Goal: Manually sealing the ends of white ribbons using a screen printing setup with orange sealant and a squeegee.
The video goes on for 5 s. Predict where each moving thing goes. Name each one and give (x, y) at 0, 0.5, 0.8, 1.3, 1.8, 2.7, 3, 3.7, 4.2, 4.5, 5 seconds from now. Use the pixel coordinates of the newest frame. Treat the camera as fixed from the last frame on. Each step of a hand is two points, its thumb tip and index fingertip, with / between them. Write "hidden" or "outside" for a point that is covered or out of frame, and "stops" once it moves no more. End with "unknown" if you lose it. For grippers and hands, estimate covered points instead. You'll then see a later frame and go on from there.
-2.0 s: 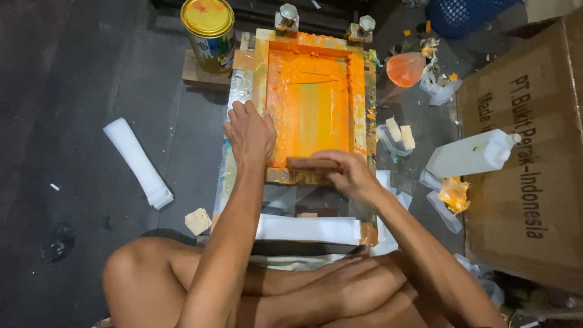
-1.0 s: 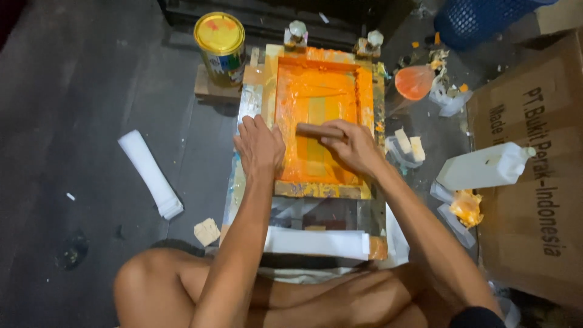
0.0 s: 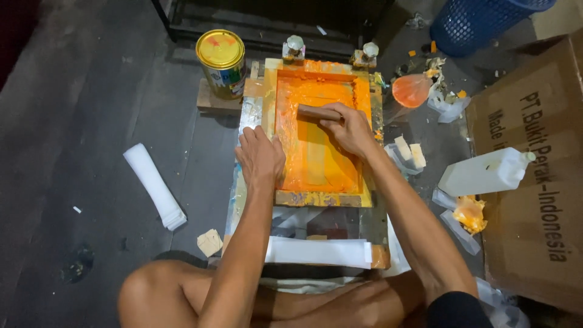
wooden squeegee: (320, 113) (323, 185) (323, 189) (321, 118) (324, 186) (320, 150) (322, 186) (319, 114) (323, 188) (323, 186) (319, 117)
right hand: (324, 121)/(318, 108) (336, 194)/(322, 181) (338, 197)/(322, 185) (327, 125)/(320, 113) (338, 192)/(323, 181) (327, 158)/(319, 146) (338, 191)/(323, 181) (324, 120)/(318, 108) (336, 196)/(322, 184) (331, 193)/(318, 180) (325, 126)/(319, 114)

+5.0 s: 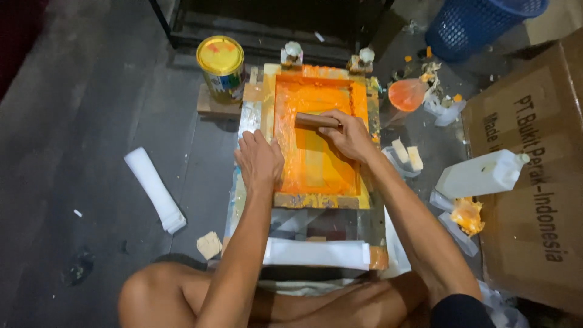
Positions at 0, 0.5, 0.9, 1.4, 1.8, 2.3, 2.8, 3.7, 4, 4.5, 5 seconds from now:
wooden squeegee: (317, 120) (320, 187) (318, 148) (318, 163) (319, 188) (317, 117) (320, 183) (361, 171) stops
wooden printing screen with orange sealant: (315, 136) (316, 133) (315, 134) (316, 134) (316, 133) (316, 136) (316, 133) (315, 131) (314, 133) (317, 126) (330, 98)
white ribbon strip: hidden hidden hidden hidden hidden hidden hidden hidden hidden (314, 202) (316, 169)
left hand: (276, 140)/(263, 140) (274, 141)/(261, 138) (276, 141)/(262, 139) (276, 141)/(262, 139) (276, 142)/(262, 138) (277, 141)/(263, 137) (277, 141)/(262, 138) (277, 141)/(262, 135) (274, 189)/(259, 174) (274, 194)/(255, 171) (279, 137)/(250, 120)
right hand: (323, 129)/(317, 117) (337, 195)/(321, 183) (322, 160)/(310, 148) (325, 172)/(316, 162) (335, 196)/(319, 185) (322, 124)/(316, 112) (331, 189)/(319, 179) (358, 174)/(371, 171) (361, 191)/(379, 181) (378, 210)/(374, 207) (314, 214)/(315, 199)

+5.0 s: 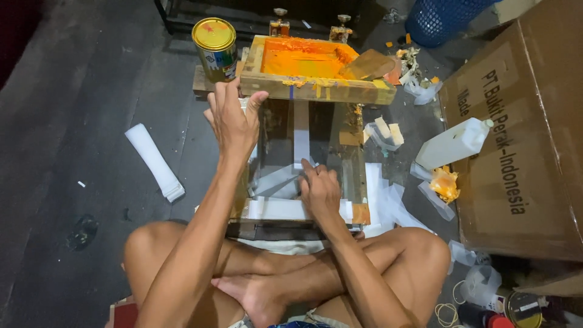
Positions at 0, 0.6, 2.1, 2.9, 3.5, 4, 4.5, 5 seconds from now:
wooden printing screen with orange sealant: (312, 67) (311, 66) (301, 110) stops
white ribbon strip: (302, 133) (328, 151) (152, 146) (155, 158) hidden hidden hidden hidden
white ribbon strip: hidden hidden hidden hidden hidden hidden (293, 208) (305, 212)
left hand: (265, 94)/(240, 82) (264, 92)/(241, 80) (151, 183)/(156, 177) (164, 179)/(175, 178) (173, 160)/(174, 152) (272, 221)/(275, 198) (274, 220)/(278, 199) (290, 210)/(302, 208)
right hand: (302, 178)/(302, 164) (298, 184)/(306, 181) (155, 116)/(143, 112) (177, 185)/(171, 184) (222, 179)/(206, 173) (309, 219)/(312, 203) (310, 219)/(309, 203) (303, 217)/(301, 199)

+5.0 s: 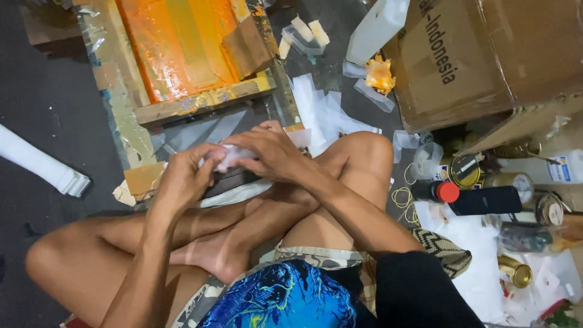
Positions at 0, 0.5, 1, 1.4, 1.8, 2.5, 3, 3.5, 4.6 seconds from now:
wooden squeegee: (247, 46) (247, 46) (247, 46) (247, 46) (247, 46) (247, 46) (247, 46) (247, 46) (182, 1)
wooden printing screen with orange sealant: (187, 41) (187, 41) (187, 41) (187, 41) (181, 24) outside outside outside (192, 34)
white ribbon strip: (233, 156) (230, 130) (234, 127) (232, 116) (261, 161) (202, 67) (201, 68) (206, 91) hidden
left hand: (218, 160)/(231, 153) (189, 150)/(195, 145) (231, 147)/(242, 161) (223, 143)/(221, 131) (169, 122)/(138, 105) (95, 24)/(52, 7) (100, 25)/(53, 6) (151, 92)/(116, 76) (148, 57)/(124, 49)
right hand: (234, 162)/(225, 143) (264, 111)/(262, 90) (243, 80)/(249, 70) (229, 95)/(231, 90) (240, 138)/(240, 135) (217, 120)/(213, 105) (212, 117)/(208, 101) (232, 134)/(222, 122) (182, 11)/(184, 1)

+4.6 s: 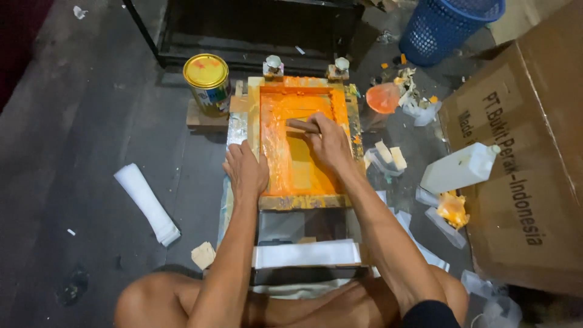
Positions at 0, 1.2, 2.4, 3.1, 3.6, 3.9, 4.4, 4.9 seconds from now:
wooden squeegee: (305, 127) (309, 161) (309, 146) (307, 193) (305, 142) (300, 130) (308, 191) (302, 124)
right hand: (304, 134)/(308, 128) (310, 166)/(308, 156) (320, 152)/(311, 139) (316, 194)/(308, 188) (311, 147)/(305, 137) (305, 135)/(300, 125) (319, 197)/(308, 188) (308, 131)/(301, 118)

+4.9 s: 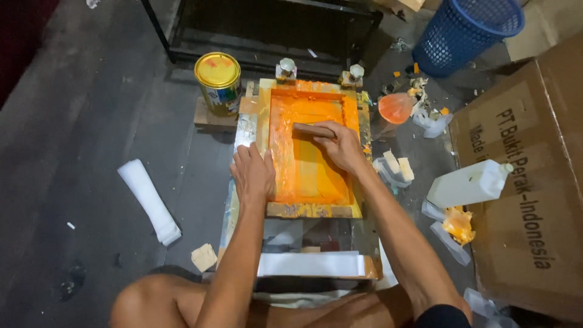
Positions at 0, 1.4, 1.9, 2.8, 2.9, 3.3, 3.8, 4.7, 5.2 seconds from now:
wooden squeegee: (313, 131) (310, 140) (313, 201) (311, 187) (312, 199) (314, 196) (311, 138) (312, 160) (310, 161)
right hand: (318, 138)/(312, 125) (315, 148)/(309, 136) (325, 205)/(312, 196) (321, 191)/(308, 181) (324, 202)/(312, 193) (323, 203)/(312, 194) (319, 143)/(311, 134) (328, 170)/(316, 156) (322, 169)/(308, 156)

